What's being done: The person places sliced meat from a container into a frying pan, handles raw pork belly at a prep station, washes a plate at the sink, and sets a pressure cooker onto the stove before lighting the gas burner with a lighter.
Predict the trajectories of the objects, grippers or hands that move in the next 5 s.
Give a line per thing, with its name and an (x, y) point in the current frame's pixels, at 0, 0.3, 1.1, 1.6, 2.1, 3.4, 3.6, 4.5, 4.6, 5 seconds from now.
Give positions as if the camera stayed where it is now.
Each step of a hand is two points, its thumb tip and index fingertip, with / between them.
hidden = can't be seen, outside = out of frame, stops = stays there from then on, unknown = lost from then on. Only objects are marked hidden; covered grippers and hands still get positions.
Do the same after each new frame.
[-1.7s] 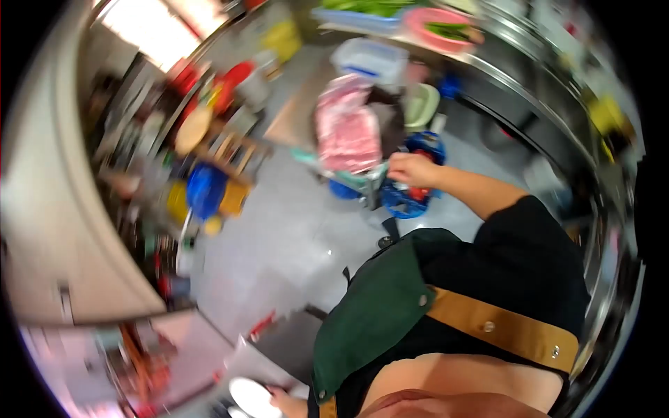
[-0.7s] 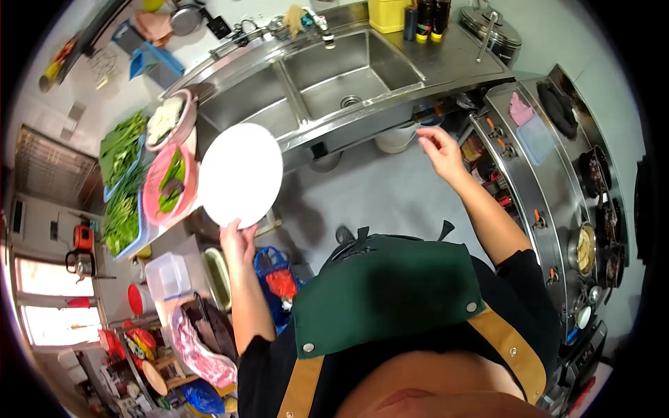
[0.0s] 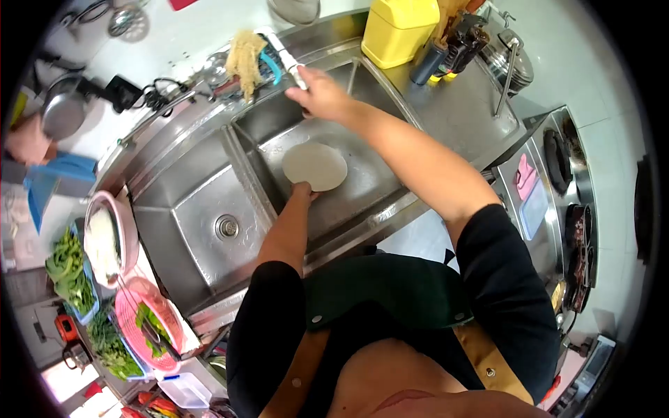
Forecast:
pressure cooker pot: hidden hidden hidden hidden hidden hidden hidden (495, 293) (492, 293) (458, 312)
pressure cooker lid: hidden hidden hidden hidden hidden hidden hidden hidden (502, 295) (465, 295)
left hand: (312, 179)/(310, 175) (319, 197)/(317, 193) (321, 125)/(321, 132) (294, 108)/(299, 119) (333, 88)/(325, 69) (474, 254)/(476, 251) (474, 298)/(472, 293) (472, 315)/(467, 312) (473, 317)/(469, 314) (450, 321)/(449, 328)
right hand: (293, 93)/(301, 70) (312, 81)/(296, 71) (477, 201)/(476, 193) (467, 249)/(467, 240) (462, 279)/(462, 271) (469, 337)/(467, 337) (487, 317)/(485, 317) (494, 311)/(493, 312) (489, 315)/(488, 317) (457, 330)/(457, 333)

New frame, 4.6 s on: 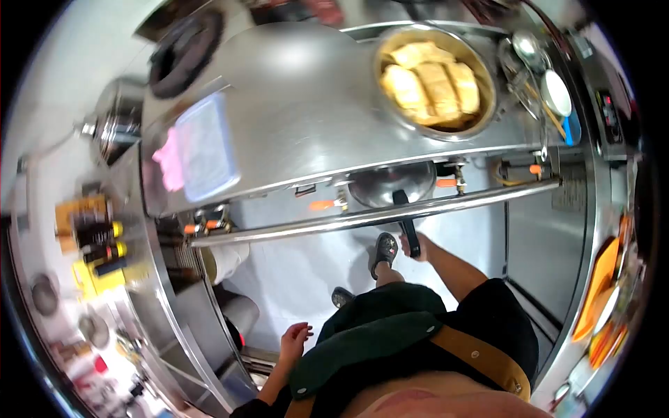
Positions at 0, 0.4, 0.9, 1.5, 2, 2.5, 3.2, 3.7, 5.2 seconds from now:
pressure cooker pot: (389, 190) (344, 295) (212, 333) (120, 132) (151, 77) (150, 66) (153, 58) (153, 50) (146, 40)
pressure cooker lid: (391, 184) (305, 293) (191, 340) (92, 117) (140, 45) (142, 30) (140, 30) (131, 30) outside
clear blue-rimmed container lid: (207, 146) (207, 146) (207, 146) (207, 146) (207, 146) (207, 146) (259, 117) (293, 99) (293, 99)
left hand: (305, 330)/(307, 325) (309, 339)/(321, 342) (224, 374)/(239, 374) (76, 188)/(88, 190) (116, 95)/(128, 90) (186, 141)/(187, 133) (212, 118)/(220, 117) (115, 94)/(120, 89) (107, 96)/(108, 99)
right hand: (403, 233)/(403, 237) (346, 327)/(348, 330) (237, 398)/(242, 400) (84, 223)/(88, 226) (109, 111)/(108, 118) (113, 95)/(116, 96) (220, 172)/(212, 135) (93, 101)/(102, 100) outside

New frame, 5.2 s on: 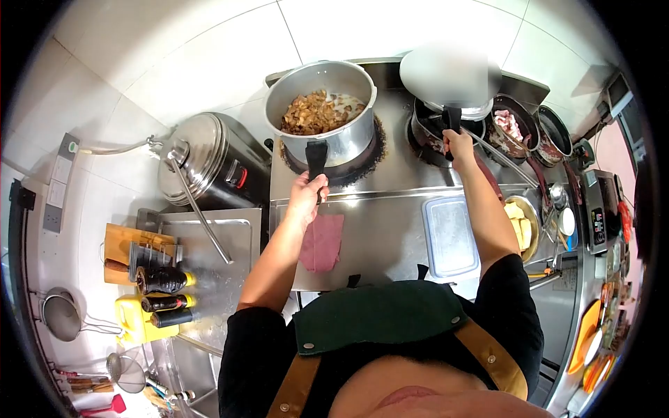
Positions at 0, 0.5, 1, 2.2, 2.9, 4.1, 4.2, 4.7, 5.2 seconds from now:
pressure cooker pot: (322, 113) (323, 114) (323, 114) (323, 114) (323, 114) (321, 141) (321, 142) (337, 135) (339, 129)
pressure cooker lid: (450, 86) (440, 90) (349, 102) (398, 83) (427, 74) (314, 98) (315, 99) (318, 98) (320, 96)
long steel ladle: (195, 204) (195, 204) (189, 181) (187, 191) (188, 209) stops
left hand: (324, 175)/(322, 177) (228, 206)/(211, 200) (203, 202)/(202, 203) (193, 196)/(189, 192) (217, 210)/(209, 204) (320, 176)/(317, 177) (314, 178)/(310, 177) (324, 169)/(326, 173) (323, 168)/(325, 173)
right hand: (445, 132)/(447, 137) (438, 134)/(447, 135) (220, 238)/(219, 230) (426, 138)/(439, 127) (445, 143)/(449, 147) (353, 156)/(360, 158) (346, 161)/(354, 164) (367, 147)/(381, 139) (565, 265)/(570, 266)

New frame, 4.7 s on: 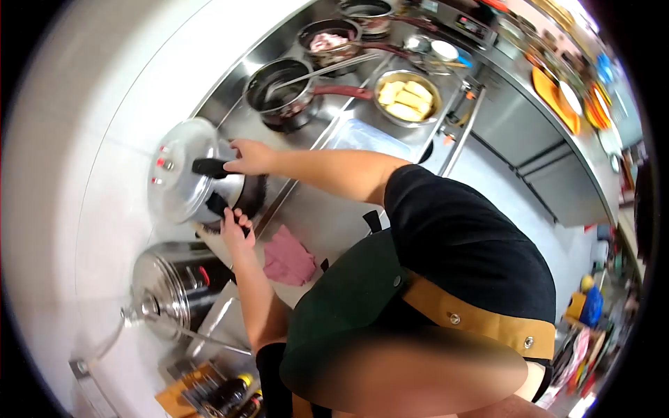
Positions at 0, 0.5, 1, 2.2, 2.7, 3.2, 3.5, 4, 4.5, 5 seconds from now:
blue gas lighter: (463, 62) (463, 62) hidden (313, 124) (257, 151) (254, 157) (318, 182) (351, 195) stops
left hand: (226, 209)/(230, 210) (224, 209)/(230, 211) (227, 220)/(229, 231) (367, 274)/(366, 277) (363, 280)/(359, 277) (363, 281)/(360, 275) (363, 280)/(360, 275) (362, 283)/(359, 284) (363, 283)/(360, 282) (359, 288)/(358, 287)
right hand: (230, 166)/(236, 151) (468, 74)/(472, 70) (461, 69)/(458, 59) (342, 119)/(323, 112) (275, 137)/(266, 146) (273, 147)/(257, 150) (338, 189)/(325, 172) (378, 209)/(362, 190) stops

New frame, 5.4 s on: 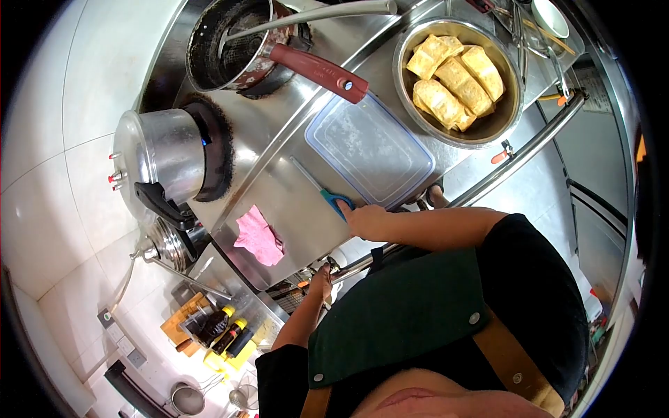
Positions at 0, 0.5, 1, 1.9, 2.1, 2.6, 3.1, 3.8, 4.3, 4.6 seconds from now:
blue gas lighter: (330, 198) (334, 194) (342, 206) stops
left hand: (332, 274)/(330, 269) (330, 275)/(330, 269) (331, 273)/(328, 268) (193, 346)/(168, 349) unknown
right hand: (355, 234)/(343, 200) (361, 228)/(342, 202) (374, 237)/(358, 216) (386, 238)/(360, 219) (379, 238)/(355, 230) (356, 266)/(343, 258) (409, 268)/(400, 258) (478, 234)/(478, 227) (484, 228)/(484, 218) (482, 225)/(483, 215)

